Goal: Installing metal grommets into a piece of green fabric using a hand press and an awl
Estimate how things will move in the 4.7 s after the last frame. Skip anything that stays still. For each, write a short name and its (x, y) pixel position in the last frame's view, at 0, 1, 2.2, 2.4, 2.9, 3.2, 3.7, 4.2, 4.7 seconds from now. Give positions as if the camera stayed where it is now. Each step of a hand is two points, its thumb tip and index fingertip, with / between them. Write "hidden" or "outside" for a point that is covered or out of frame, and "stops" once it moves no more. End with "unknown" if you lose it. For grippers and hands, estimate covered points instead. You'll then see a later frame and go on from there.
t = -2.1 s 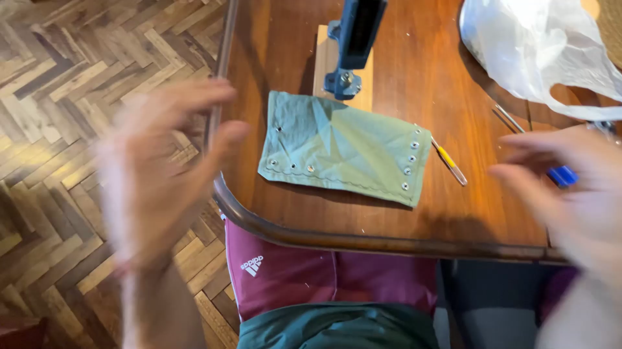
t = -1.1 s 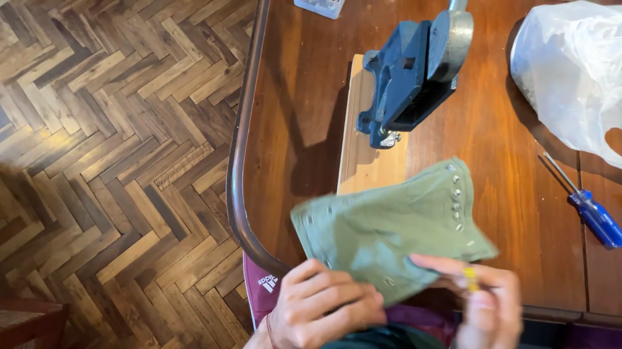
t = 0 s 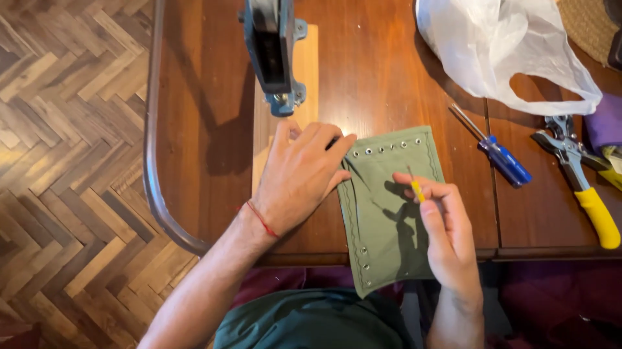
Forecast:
green fabric piece with grommets: (391, 210) (399, 191) (396, 181) (394, 182) (394, 183) (394, 182) (392, 181) (398, 188) (399, 188)
yellow-handled awl: (417, 190) (444, 195) (397, 264) (396, 260) (400, 260) (399, 259) (385, 254) (381, 258) (375, 260)
left hand: (350, 179)/(349, 141) (366, 249)/(345, 194) (356, 256)/(344, 234) (356, 255)/(345, 235) (353, 256)/(342, 236) (353, 257)/(340, 235) (348, 252)/(338, 230) (356, 260)/(337, 228) (361, 262)/(346, 228)
right hand: (427, 202)/(416, 199) (456, 196)/(453, 189) (397, 272)/(407, 261) (392, 267)/(410, 256) (402, 266)/(415, 260) (399, 263)/(411, 258) (379, 263)/(391, 249) (374, 263)/(387, 248) (369, 264)/(379, 254)

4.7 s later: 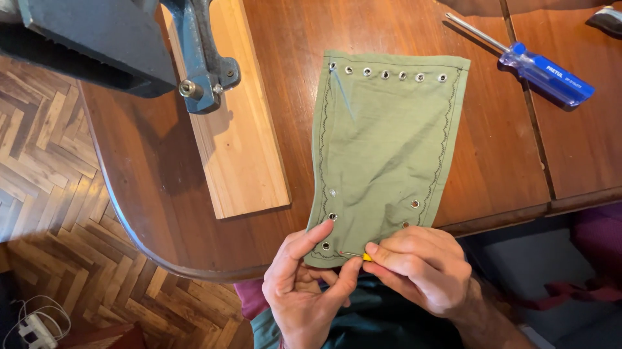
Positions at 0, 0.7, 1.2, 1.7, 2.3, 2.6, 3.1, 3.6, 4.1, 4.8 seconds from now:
green fabric piece with grommets: (383, 160) (375, 165) (363, 159) (369, 158) (370, 164) (371, 166) (373, 168) (371, 167) stops
yellow-handled awl: (369, 258) (394, 259) (412, 251) (433, 287) (432, 282) (428, 279) (426, 280) (412, 270) (406, 269) (511, 224)
left hand: (357, 258)/(328, 224) (349, 263)/(305, 224) (376, 282)/(352, 249) (390, 263)/(346, 221) (388, 262)/(345, 227) (388, 264)/(345, 228) (385, 268)/(330, 223) (380, 263)/(325, 212) (378, 259)/(335, 214) (370, 271)/(338, 228)
right hand: (363, 263)/(372, 251) (388, 265)/(394, 251) (403, 251)/(397, 236) (406, 276)/(415, 264) (407, 269)/(415, 264) (404, 272)/(407, 262) (407, 280)/(410, 265) (393, 272)/(395, 256) (387, 271)/(391, 254) (503, 221)/(487, 202)

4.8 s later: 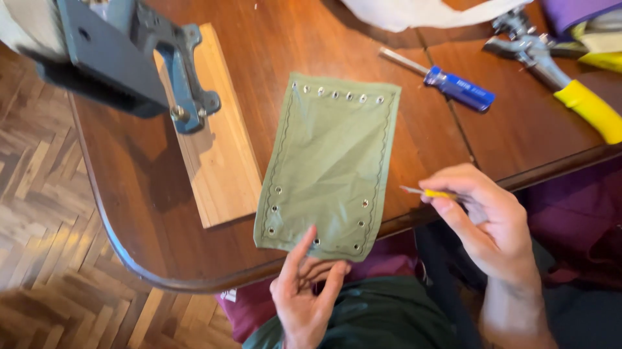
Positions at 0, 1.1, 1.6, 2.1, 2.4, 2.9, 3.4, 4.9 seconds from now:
green fabric piece with grommets: (328, 167) (328, 167) (328, 167) (328, 167) (328, 167) (329, 160) (330, 156) (314, 196)
yellow-handled awl: (438, 195) (302, 37) stops
left hand: (344, 264)/(313, 228) (283, 238)/(256, 233) (268, 241)/(276, 226) (267, 249)/(280, 246) (274, 254)/(283, 253) (269, 253)/(284, 247) (277, 247)/(287, 247) (298, 251)/(283, 268)
right hand: (440, 199)/(427, 186) outside outside unknown

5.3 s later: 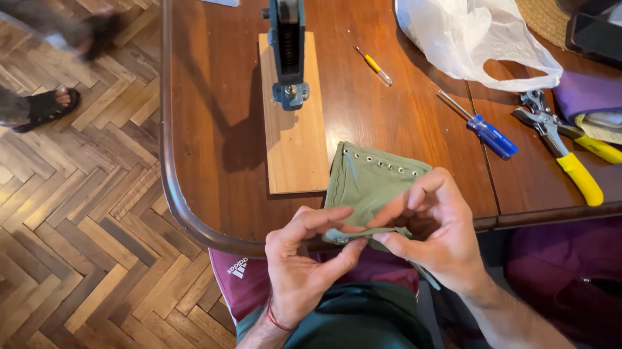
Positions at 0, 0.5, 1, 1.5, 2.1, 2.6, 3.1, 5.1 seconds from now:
green fabric piece with grommets: (377, 202) (363, 206) (295, 217) (285, 167) (291, 171) (285, 170) (283, 171) (285, 175)
metal lever of the blue hand press: hidden hidden outside outside outside outside outside (294, 84)
left hand: (365, 242)/(350, 212) (357, 242)/(340, 206) (302, 152)/(278, 128) (279, 90)/(257, 64) (278, 92)/(281, 85) (292, 93)/(279, 81) (292, 96)/(283, 84) (296, 100)/(286, 81)
right hand: (380, 238)/(415, 209) (363, 228)/(396, 196) (318, 152)/(332, 122) (290, 86)/(296, 57) (303, 92)/(305, 58) (285, 87)/(296, 59) outside (325, 187)/(317, 214)

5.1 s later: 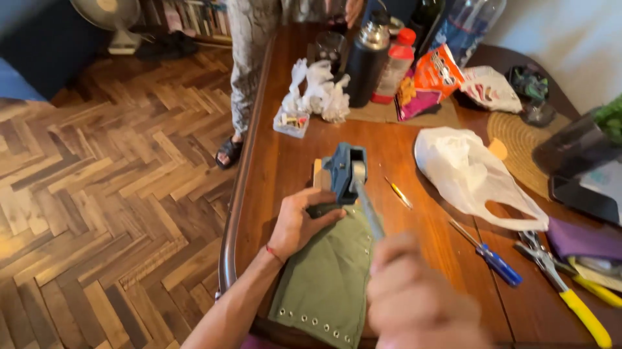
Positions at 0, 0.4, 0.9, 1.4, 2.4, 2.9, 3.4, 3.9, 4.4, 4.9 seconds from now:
green fabric piece with grommets: (326, 276) (327, 275) (340, 305) (341, 305) (336, 302) (340, 306) (349, 304) (349, 304) (353, 305) (414, 298)
metal lever of the blue hand press: (374, 225) (384, 90) (370, 141) stops
small metal grommet: hidden hidden hidden hidden (461, 226) (429, 239) (398, 251) (369, 263) (395, 259) (401, 267)
left hand: (344, 217)/(338, 202) (343, 218)/(334, 185) (328, 256)/(331, 243) (335, 263)/(340, 246) (332, 261)/(341, 245) (344, 276)/(353, 251) (323, 263)/(331, 239) (344, 259)/(349, 241) (360, 262)/(363, 257) (396, 300)/(409, 307)
right hand: (408, 296)/(391, 313) (415, 73)/(411, 21) (498, 147)/(487, 136) (471, 182)/(464, 181) (459, 209)/(464, 205) (357, 277)/(362, 270) (366, 268)/(371, 261) (368, 265)/(370, 260) (395, 258)/(396, 259) outside

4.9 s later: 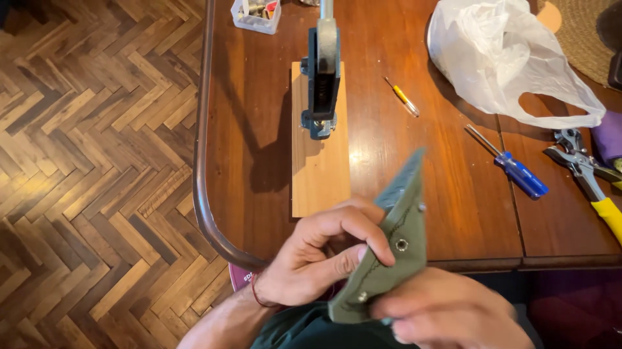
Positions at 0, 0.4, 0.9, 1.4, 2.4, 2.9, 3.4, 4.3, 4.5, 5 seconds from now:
green fabric piece with grommets: (394, 242) (439, 224) (418, 224) (390, 248) (395, 271) (388, 271) (382, 271) (358, 317) (369, 309) (325, 231)
small metal grommet: (391, 192) (395, 204) (401, 227) hidden hidden hidden (373, 304) hidden hidden (335, 175)
left hand: (366, 251)/(385, 255) (387, 265)/(399, 217) (390, 234)/(400, 210) (382, 249)/(387, 226) (371, 324)/(369, 304) (370, 310)/(377, 315) (360, 310)/(366, 310) outside/(410, 296) (377, 322)/(383, 266) (332, 183)/(325, 171)
right hand: (409, 341)/(395, 329) (407, 249)/(406, 240) (406, 230)/(432, 229) (399, 231)/(396, 216) (394, 309)/(395, 315) (386, 295)/(391, 305) (378, 284)/(385, 301) (403, 334)/(412, 338) (389, 308)/(407, 310) (336, 176)/(336, 180)

